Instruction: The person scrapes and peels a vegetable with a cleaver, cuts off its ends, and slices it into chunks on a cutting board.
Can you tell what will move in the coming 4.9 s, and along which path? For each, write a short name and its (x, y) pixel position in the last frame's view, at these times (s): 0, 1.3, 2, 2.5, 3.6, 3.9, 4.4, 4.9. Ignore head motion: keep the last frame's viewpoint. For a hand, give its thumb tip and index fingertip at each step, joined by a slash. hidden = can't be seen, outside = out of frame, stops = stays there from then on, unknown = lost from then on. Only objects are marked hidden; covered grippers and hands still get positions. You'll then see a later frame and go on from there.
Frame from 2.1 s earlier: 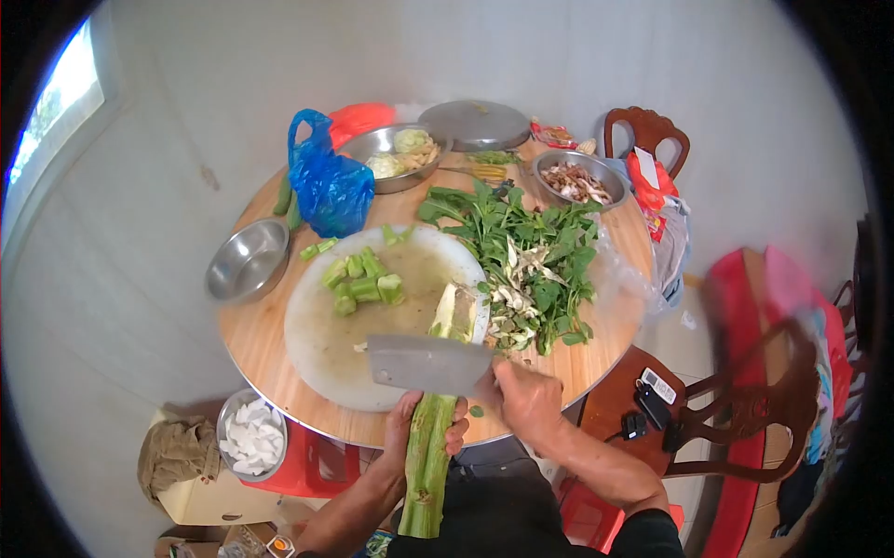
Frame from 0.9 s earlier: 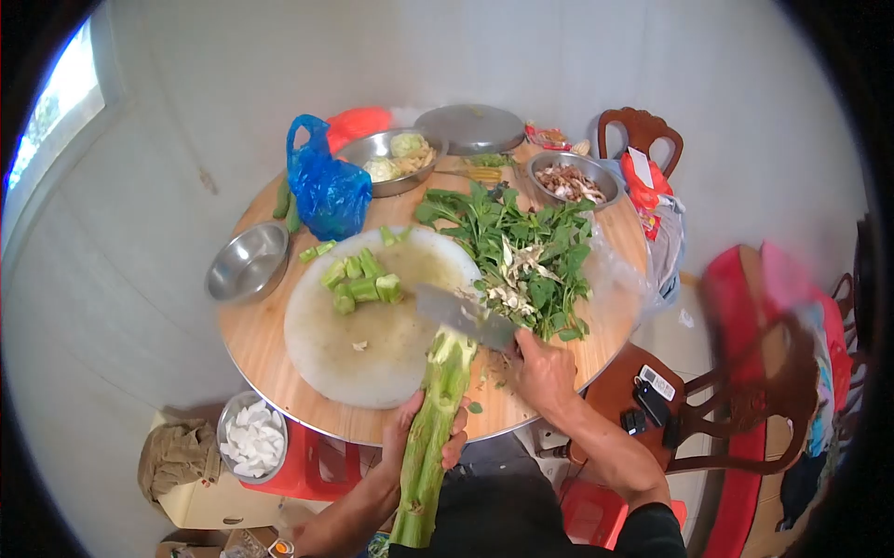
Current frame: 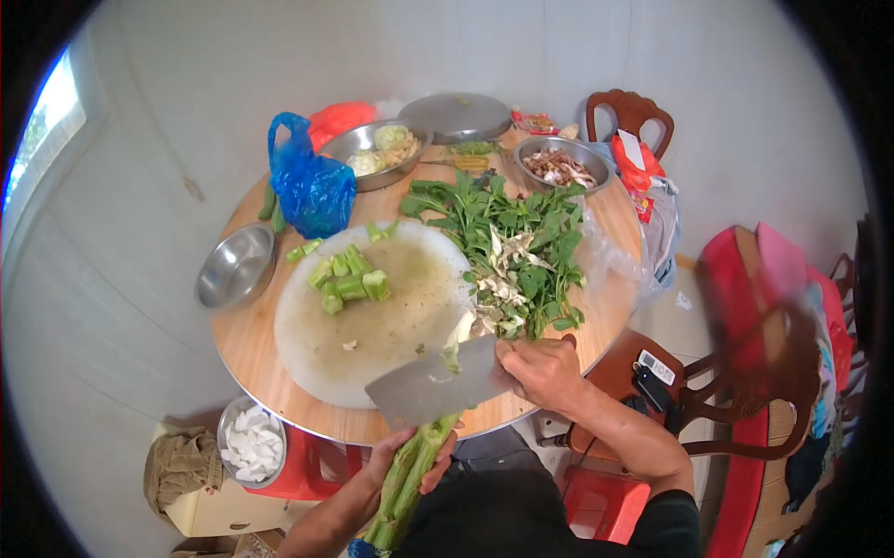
steel cleaver: (441, 382) (418, 365) (422, 379) (448, 286) (443, 287) (447, 290) (442, 306) (467, 257)
thick green vegetable stalk: (420, 446) (407, 437) (412, 440) (410, 395) (406, 379) stops
left hand: (407, 419)/(460, 425) (400, 446)/(421, 441) (433, 451)/(426, 417) (423, 404)/(411, 398) (411, 383)/(403, 380) (412, 384)/(410, 383) (418, 383)/(407, 387) (420, 388)/(407, 391)
right hand: (512, 368)/(503, 351) (489, 364)/(487, 343) (501, 374)/(493, 356) (489, 324)/(503, 324) (480, 321)/(490, 317) (482, 328)/(491, 325) (488, 339)/(500, 338) (491, 300)/(499, 298)

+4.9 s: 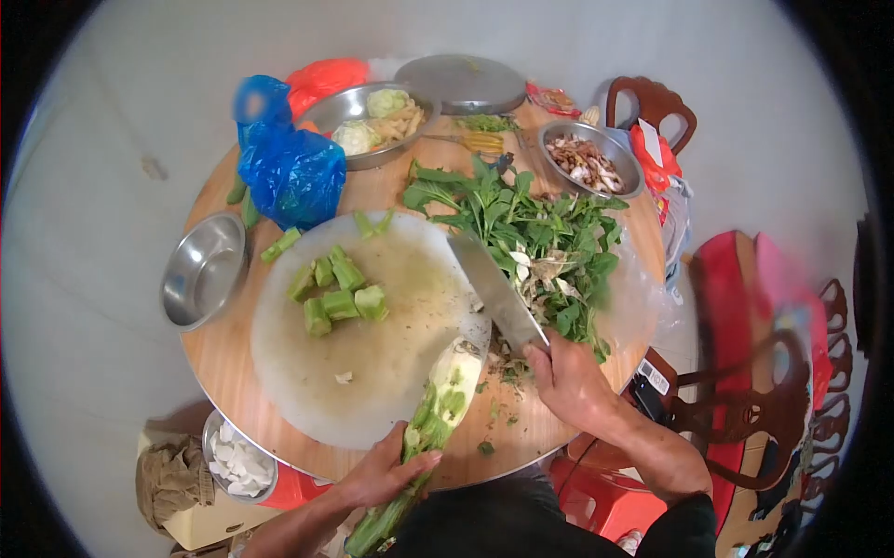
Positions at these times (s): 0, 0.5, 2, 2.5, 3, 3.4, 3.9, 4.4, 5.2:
steel cleaver: (500, 296) (489, 324) (446, 390) (430, 359) (469, 344) (464, 340) (446, 363) (435, 392) (533, 330)
thick green vegetable stalk: (423, 441) (423, 442) (420, 458) (411, 463) (414, 453) (413, 452) (414, 455) (410, 458) (426, 485)
left hand: (442, 455)/(421, 444) (441, 451)/(427, 437) (433, 466)/(434, 460) (432, 443)/(428, 466) (430, 447)/(428, 471) (427, 443)/(426, 467) (425, 445)/(428, 457) (411, 448)/(431, 458) (423, 526)/(439, 497)
right hand: (528, 357)/(536, 351) (515, 368)/(522, 364) (519, 415)/(518, 396) (515, 402)/(516, 385) (524, 380)/(533, 374) (530, 384)/(532, 377) (514, 406)/(513, 389) (510, 406)/(512, 387) (575, 374)/(578, 365)

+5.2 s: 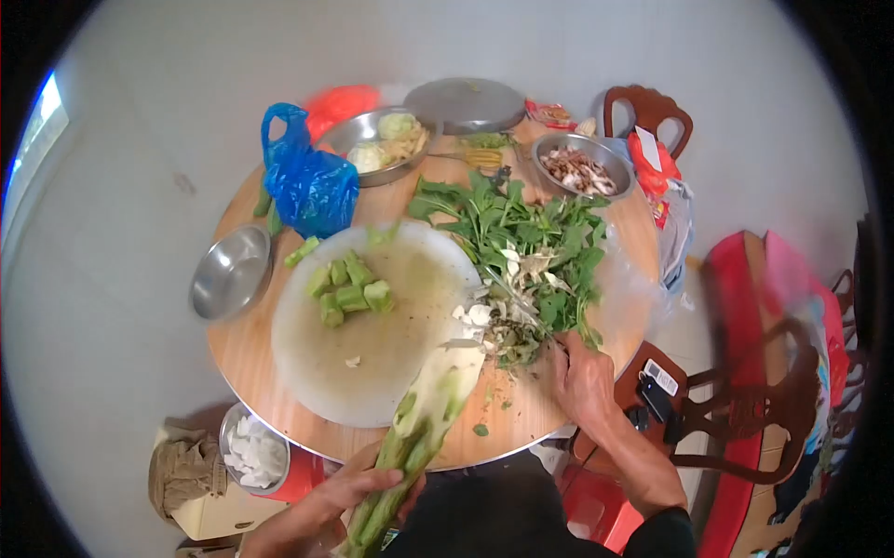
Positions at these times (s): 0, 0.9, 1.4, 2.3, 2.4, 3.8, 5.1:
steel cleaver: (517, 314) (447, 379) (438, 380) (451, 345) (492, 295) (483, 344) (458, 405)
left hand: (401, 474)/(426, 461) (441, 470)/(416, 419) (436, 443)/(410, 418) (428, 427)/(416, 420) (430, 434)/(413, 424) (439, 457)/(405, 422) (453, 458)/(430, 407)
right hand: (558, 354)/(561, 346) (519, 408)/(507, 381) (510, 389)/(494, 362) (499, 371)/(500, 358) (509, 345)/(516, 344) (536, 375)/(536, 345) (525, 405)/(515, 383)

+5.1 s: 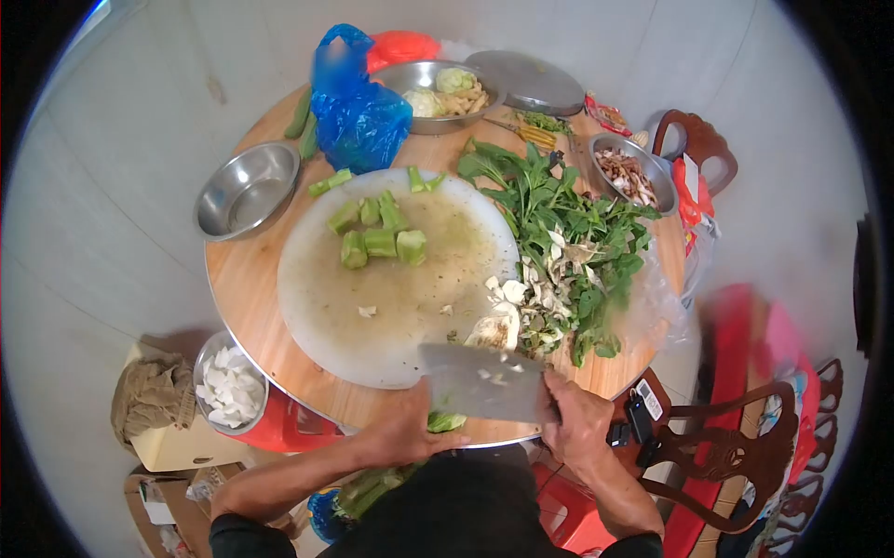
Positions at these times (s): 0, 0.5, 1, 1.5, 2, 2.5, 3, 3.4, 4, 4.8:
steel cleaver: (483, 384) (460, 364) (487, 326) (464, 346) (512, 302) (476, 324) (479, 323) (488, 315) (524, 278) (518, 277)
thick green vegetable stalk: (430, 427) (424, 422) (424, 421) (427, 428) (439, 423) (440, 424) (440, 420) (435, 418) (436, 409) (434, 408)
left hand: (462, 439)/(447, 378) (452, 428)/(447, 396) (429, 391)/(456, 376) (422, 395)/(465, 389) (437, 388)/(464, 372) (442, 390)/(463, 374) (440, 379)/(463, 360) (431, 387)/(458, 362) (434, 386)/(454, 363) (428, 383)/(450, 361)
right hand: (551, 397)/(550, 372) (528, 387)/(529, 357) (531, 379)/(535, 351) (534, 376)/(535, 348) (555, 357)/(559, 346) (543, 366)/(537, 346) (533, 366)/(541, 360) (546, 366)/(549, 340) (536, 337)/(539, 344) (545, 340)/(547, 344)

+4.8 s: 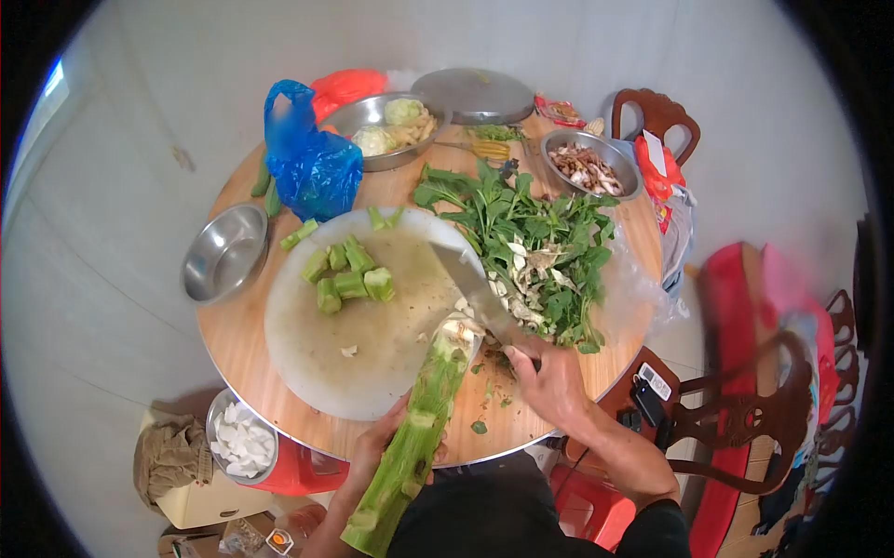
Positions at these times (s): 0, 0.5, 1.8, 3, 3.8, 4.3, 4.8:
steel cleaver: (478, 296) (495, 291) (420, 388) (421, 362) (459, 311) (421, 356) (443, 395)
left hand: (406, 410)/(428, 386) (400, 419)/(422, 394) (423, 455)/(437, 429) (427, 436)/(434, 422) (421, 442)/(428, 425) stops
right hand: (514, 352)/(518, 354) (508, 360)/(516, 377) (494, 404)/(489, 377) (490, 396)/(489, 381) (491, 369)/(502, 375) (486, 387)/(487, 370) (485, 399)/(483, 376)

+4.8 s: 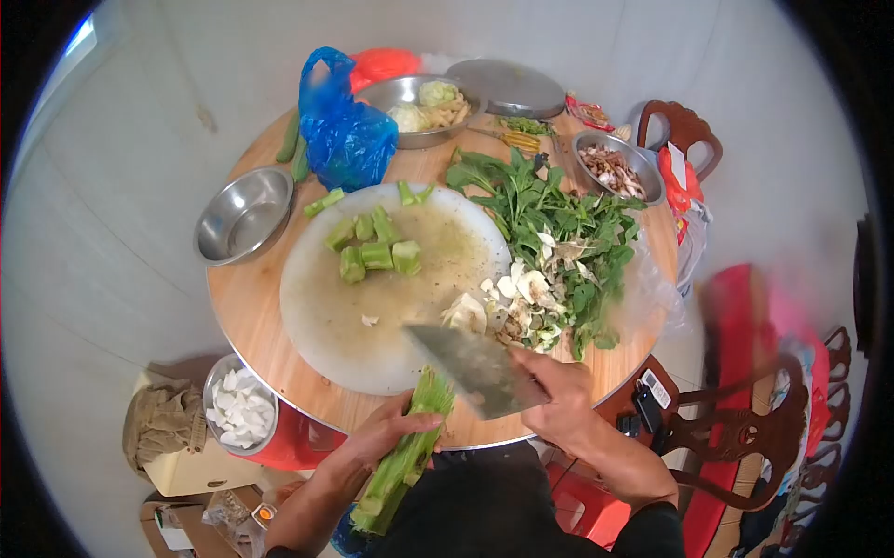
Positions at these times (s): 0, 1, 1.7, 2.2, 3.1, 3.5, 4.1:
steel cleaver: (474, 370) (468, 322) (484, 294) (515, 266) (431, 221) (417, 299) (410, 304)
thick green vegetable stalk: (422, 418) (421, 409) (420, 402) (406, 388) (395, 389) (403, 372) (402, 379)
left hand: (442, 415)/(442, 404) (433, 412)/(437, 404) (426, 406)/(426, 401) (419, 417)/(386, 377) (410, 413)/(377, 382) (417, 387)/(385, 366) (405, 409)/(379, 391)
right hand: (515, 377)/(515, 353) (513, 362)/(526, 362) (522, 331)/(533, 354) (542, 334)/(546, 337) (498, 326)/(513, 325) (463, 336)/(473, 330) (463, 334)/(472, 329)

